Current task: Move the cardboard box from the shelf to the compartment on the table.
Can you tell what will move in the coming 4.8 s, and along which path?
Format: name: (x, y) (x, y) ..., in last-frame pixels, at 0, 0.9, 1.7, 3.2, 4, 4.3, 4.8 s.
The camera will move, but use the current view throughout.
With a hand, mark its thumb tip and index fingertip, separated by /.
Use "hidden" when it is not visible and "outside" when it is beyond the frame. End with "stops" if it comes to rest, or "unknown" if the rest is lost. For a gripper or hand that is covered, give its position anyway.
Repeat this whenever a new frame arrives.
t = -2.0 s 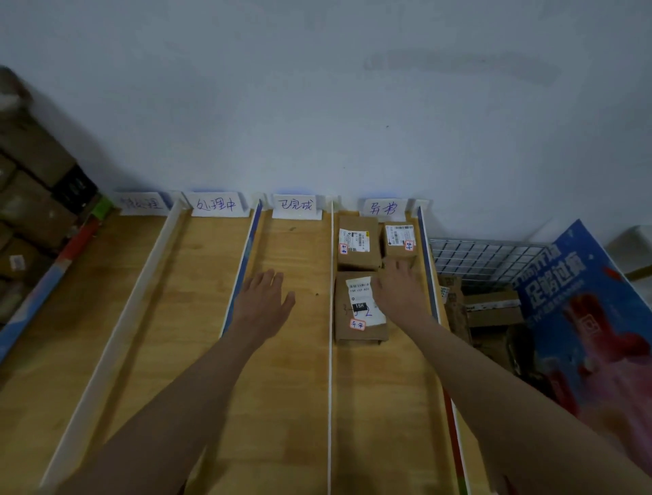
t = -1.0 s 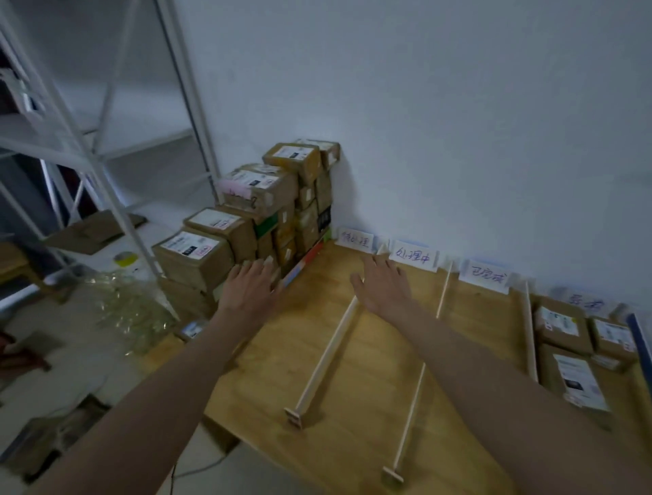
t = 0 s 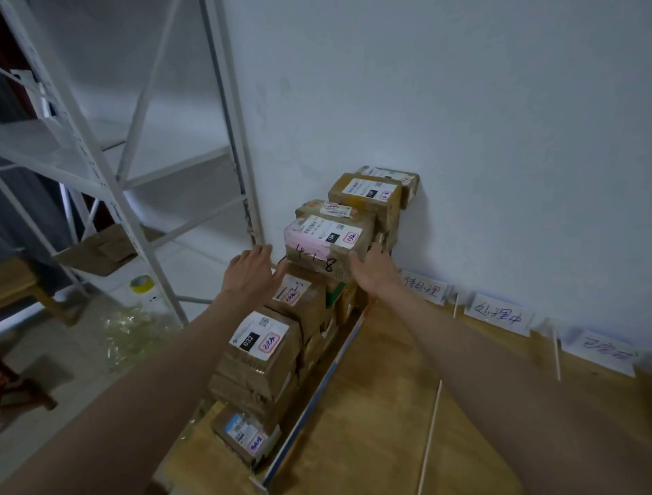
cardboard box with pink label marked 4-1-8: (324, 243) (318, 240) (415, 310) outside (582, 379) stops
left hand: (287, 258)/(270, 246) (295, 221)/(298, 230) (383, 265)/(377, 259) (589, 427)/(557, 392) (536, 376)/(518, 356) (541, 377)/(519, 358) (542, 398)/(513, 371)
right hand: (352, 249)/(370, 248) (338, 240)/(359, 233) (444, 315)/(463, 333) outside (598, 389)/(605, 406) (622, 391)/(626, 408) (640, 421)/(640, 401)

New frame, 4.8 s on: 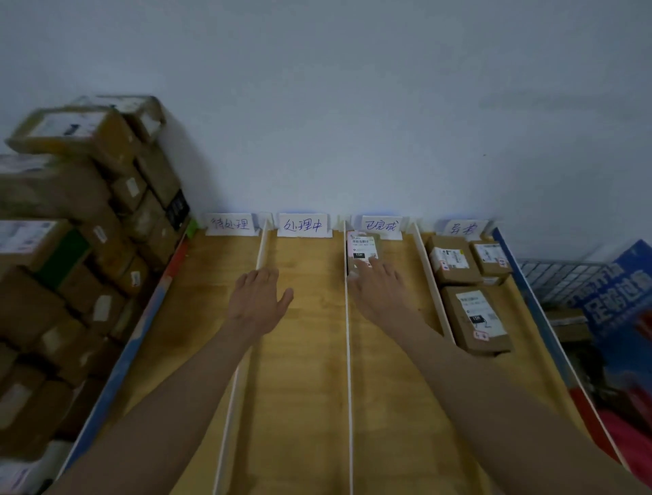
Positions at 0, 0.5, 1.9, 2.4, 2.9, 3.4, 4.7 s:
cardboard box with 032 label: (22, 306) (22, 306) outside outside (138, 410) (316, 399) (416, 272)
left hand: (290, 288)/(273, 274) (147, 332)/(127, 300) outside outside outside/(16, 374) (195, 411)/(200, 371) (372, 279)/(358, 272)
right hand: (352, 275)/(358, 259) (241, 308)/(259, 282) outside outside (79, 433)/(110, 435) (325, 431)/(335, 450) (439, 265)/(439, 278)

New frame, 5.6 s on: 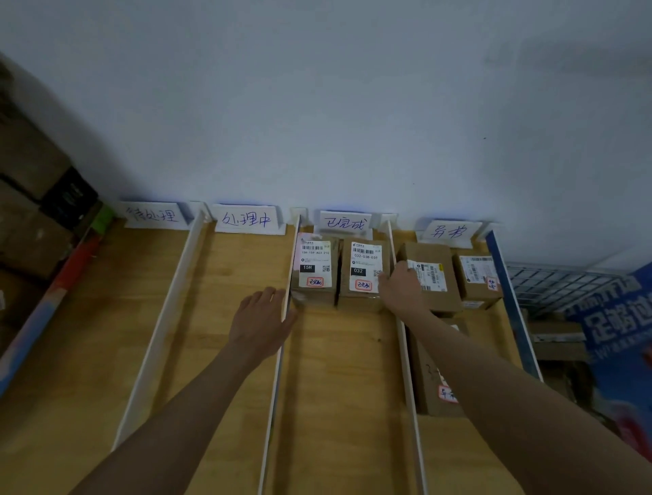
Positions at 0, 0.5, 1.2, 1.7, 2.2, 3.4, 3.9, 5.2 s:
tall cardboard box with pale label marked 5: outside outside outside outside outside outside outside (312, 431)
left hand: (295, 305)/(282, 292) (212, 383)/(205, 346) outside outside outside outside outside (204, 435)/(198, 398)
right hand: (382, 272)/(393, 271) (311, 376)/(326, 336) outside outside outside outside outside (338, 434)/(339, 446)

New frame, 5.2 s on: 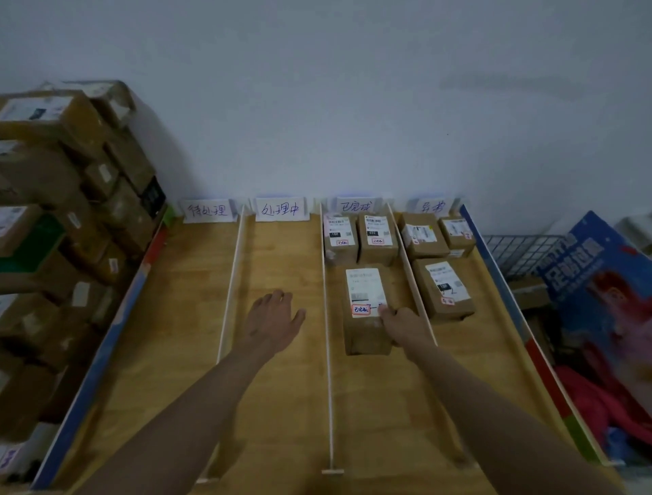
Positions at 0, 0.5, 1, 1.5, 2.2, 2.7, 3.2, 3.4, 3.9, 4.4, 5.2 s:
tall cardboard box with pale label marked 5: (366, 309) (345, 279) stops
cardboard box with green tape: (25, 237) (25, 237) (25, 237) (25, 237) (25, 237) (25, 237) (13, 238) (4, 239) (13, 256) (54, 247) (124, 288)
left hand: (303, 305)/(290, 294) (305, 292)/(293, 284) (301, 292)/(289, 283) (232, 304)/(219, 289) outside outside outside outside outside outside/(14, 261) (75, 282)/(92, 305)
right hand: (384, 304)/(384, 320) (356, 284)/(360, 294) (357, 272)/(367, 277) (301, 286)/(314, 259) (96, 294)/(125, 262) outside/(36, 229) outside/(13, 224) outside/(3, 217) outside (27, 247)/(43, 252) (157, 300)/(199, 290)

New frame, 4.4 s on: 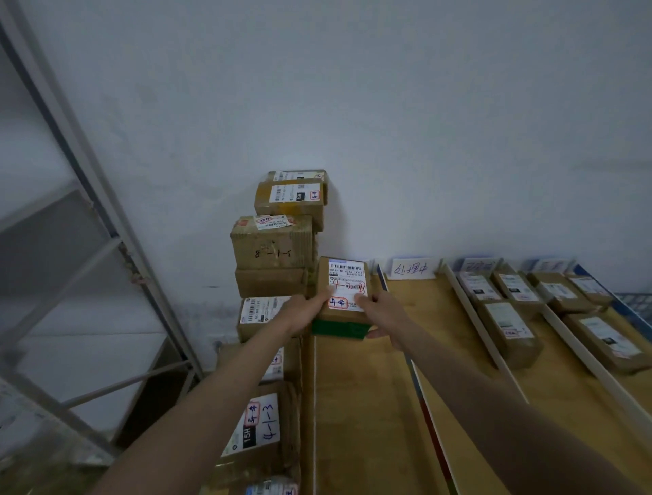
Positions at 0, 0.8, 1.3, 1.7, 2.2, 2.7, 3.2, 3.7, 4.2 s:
cardboard box with green tape: (342, 297) (408, 333) (583, 395) outside outside outside outside (645, 332) (641, 332)
left hand: (337, 285)/(330, 307) (403, 323)/(399, 344) (585, 387)/(568, 408) outside outside outside outside (648, 326)/(632, 334) outside/(648, 328)
right hand: (357, 295)/(359, 300) (478, 337)/(493, 331) outside outside outside outside outside outside outside

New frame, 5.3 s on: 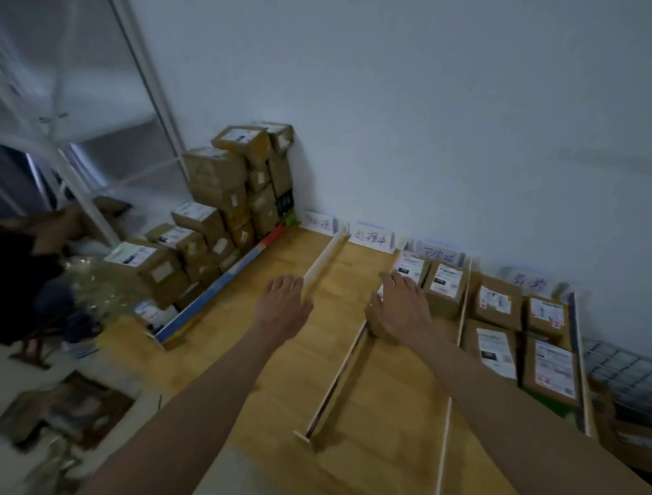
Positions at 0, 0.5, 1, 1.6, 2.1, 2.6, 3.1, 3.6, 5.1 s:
cardboard box marked 4-1-3: (144, 269) (144, 269) (144, 269) (146, 262) (140, 261) (134, 275) (194, 293) (291, 337) (491, 434)
left hand: (311, 296)/(300, 278) (149, 286)/(143, 279) (110, 261)/(103, 252) (120, 245)/(115, 245) (118, 243)/(115, 252) (119, 242)/(131, 247) (168, 251)/(178, 257) (241, 301)/(253, 288) (420, 369)/(416, 357)
right hand: (373, 290)/(381, 273) (215, 269)/(226, 257) (162, 249)/(175, 238) (154, 250)/(173, 245) (141, 251)/(158, 252) (123, 265)/(138, 275) (183, 290)/(192, 301) (276, 340)/(286, 356) (508, 450)/(504, 454)

